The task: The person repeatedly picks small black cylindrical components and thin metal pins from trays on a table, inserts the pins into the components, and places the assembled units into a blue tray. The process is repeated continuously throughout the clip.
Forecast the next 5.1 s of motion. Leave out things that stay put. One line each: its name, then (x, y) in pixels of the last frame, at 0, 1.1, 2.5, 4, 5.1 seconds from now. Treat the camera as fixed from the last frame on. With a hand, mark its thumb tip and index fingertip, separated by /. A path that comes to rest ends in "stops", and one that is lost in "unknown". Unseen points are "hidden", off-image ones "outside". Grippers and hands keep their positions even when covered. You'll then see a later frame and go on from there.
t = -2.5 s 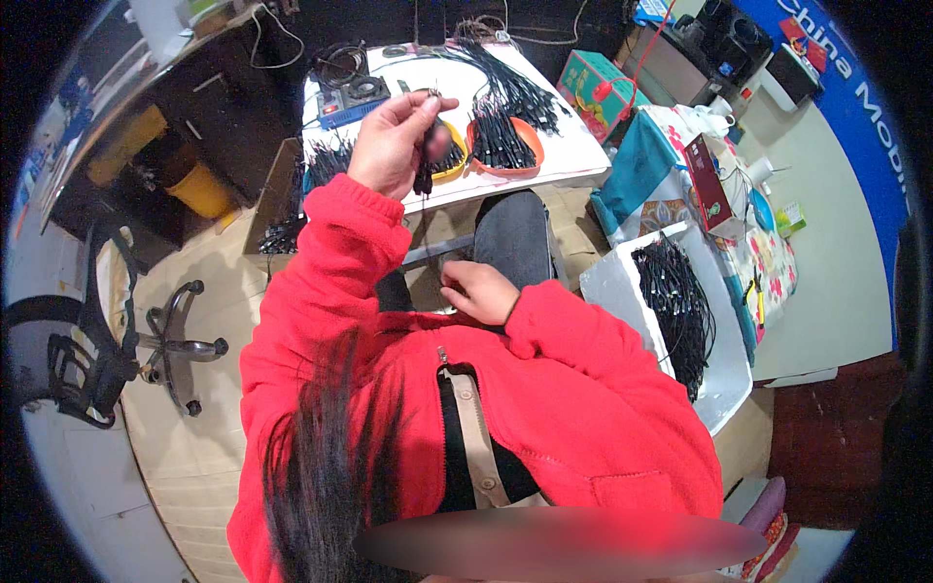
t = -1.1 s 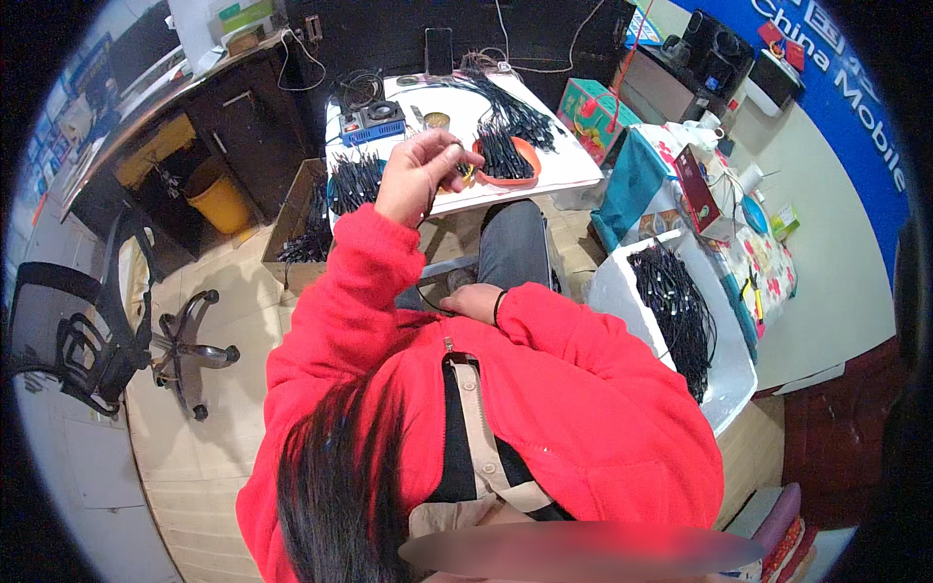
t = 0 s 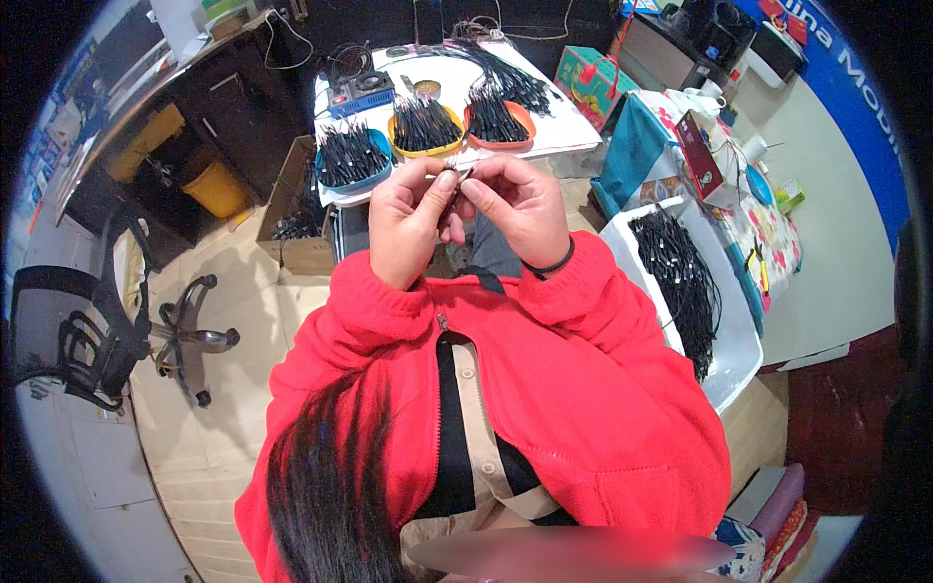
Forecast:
black multi-head cable bundle: (455, 181) (469, 196) (475, 222) (467, 237) (466, 232)
left hand: (451, 179)/(463, 177) (469, 201)/(484, 194) (474, 222)/(487, 233) (466, 241)/(468, 255) (461, 241)/(468, 247)
right hand: (470, 191)/(467, 182) (500, 180)/(489, 181) (476, 201)/(463, 178) (482, 235)/(485, 222) (483, 236)/(484, 219)

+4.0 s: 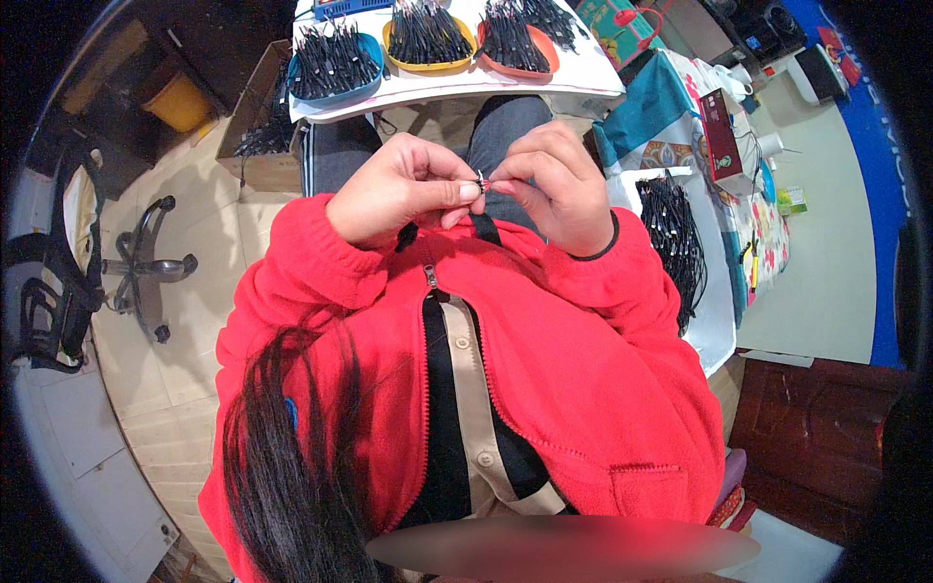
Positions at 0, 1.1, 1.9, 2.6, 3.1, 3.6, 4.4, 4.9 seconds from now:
black multi-head cable bundle: (480, 185) (476, 177) (468, 195) (465, 192) (472, 199) (470, 192) (476, 194) (453, 144)
left hand: (477, 190)/(477, 207) (470, 186)/(476, 193) (462, 195)/(470, 198) (445, 187)/(466, 179) (459, 202)/(464, 193) (461, 194)/(470, 184) (462, 191)/(483, 188) (441, 143)/(455, 138)
right hand: (498, 184)/(507, 171) (496, 184)/(505, 165) (488, 203)/(489, 187) (484, 197)/(492, 174) (491, 194)/(478, 194) (490, 199)/(494, 183) (493, 195)/(502, 185) (474, 149)/(472, 128)

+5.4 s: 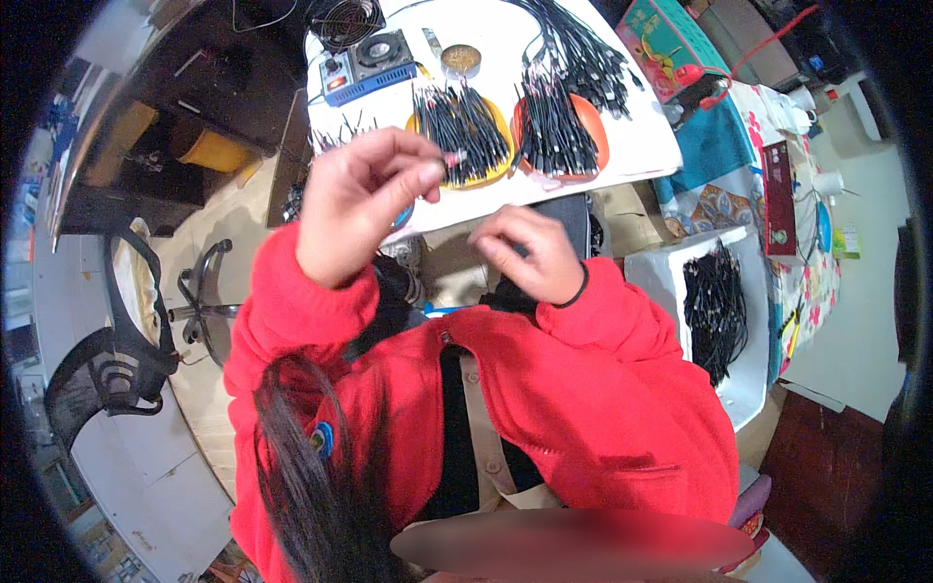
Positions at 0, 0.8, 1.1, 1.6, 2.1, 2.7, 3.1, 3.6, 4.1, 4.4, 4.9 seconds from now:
black multi-head cable bundle: (449, 160) (409, 232) (409, 231) (408, 233) (408, 230) (407, 224) (406, 225) (411, 220) (461, 167) (650, 322) (781, 279)
left hand: (433, 176)/(439, 159) (448, 64)/(449, 63) (450, 64)/(453, 62) (449, 58)/(453, 54) (445, 59)/(445, 54) (351, 63)/(351, 55) (359, 58)/(357, 55) (366, 49)/(365, 43) (465, 160)/(469, 145) (557, 222)/(569, 161) (356, 201)/(358, 191)
right hand: (486, 249)/(485, 240) (453, 287)/(455, 280) (451, 287)/(452, 278) (455, 286)/(457, 279) (456, 283)/(460, 279) (458, 279)/(464, 279) (457, 283)/(466, 279) (461, 277)/(466, 275) (479, 245)/(475, 199) (666, 273)/(638, 257) (772, 294)/(779, 290)

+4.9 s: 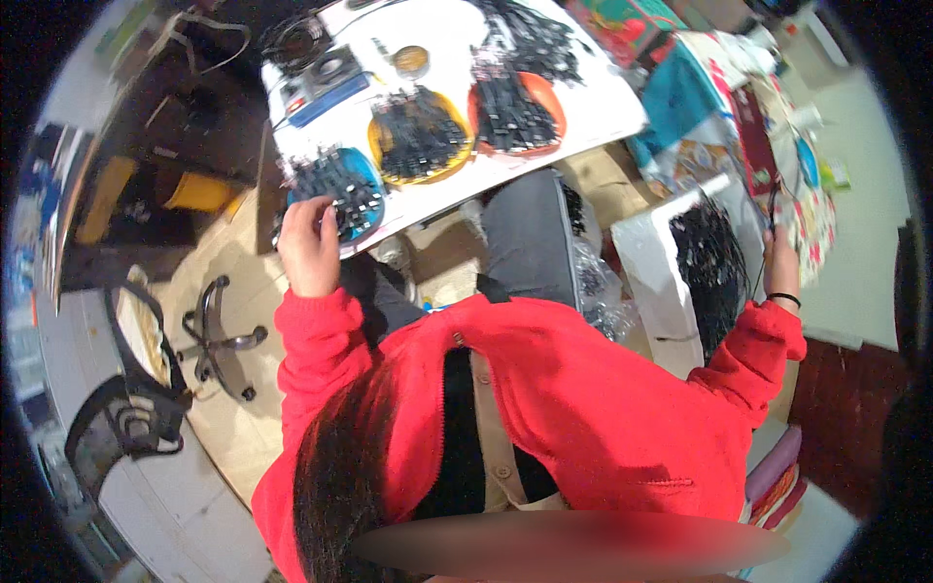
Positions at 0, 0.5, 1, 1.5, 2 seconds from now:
short black connector cable: hidden hidden (286, 157) (263, 215) (332, 284)
short black connector cable: hidden hidden (450, 109) (457, 99) (371, 276)
left hand: (329, 212)/(329, 203) (354, 162)/(338, 170) (292, 159)/(294, 154) (251, 212)/(261, 203) (315, 263)/(317, 251)
right hand: (766, 235)/(772, 231) (480, 143)/(490, 142) (447, 113)/(463, 110) (444, 93)/(454, 93) (368, 273)/(373, 271)

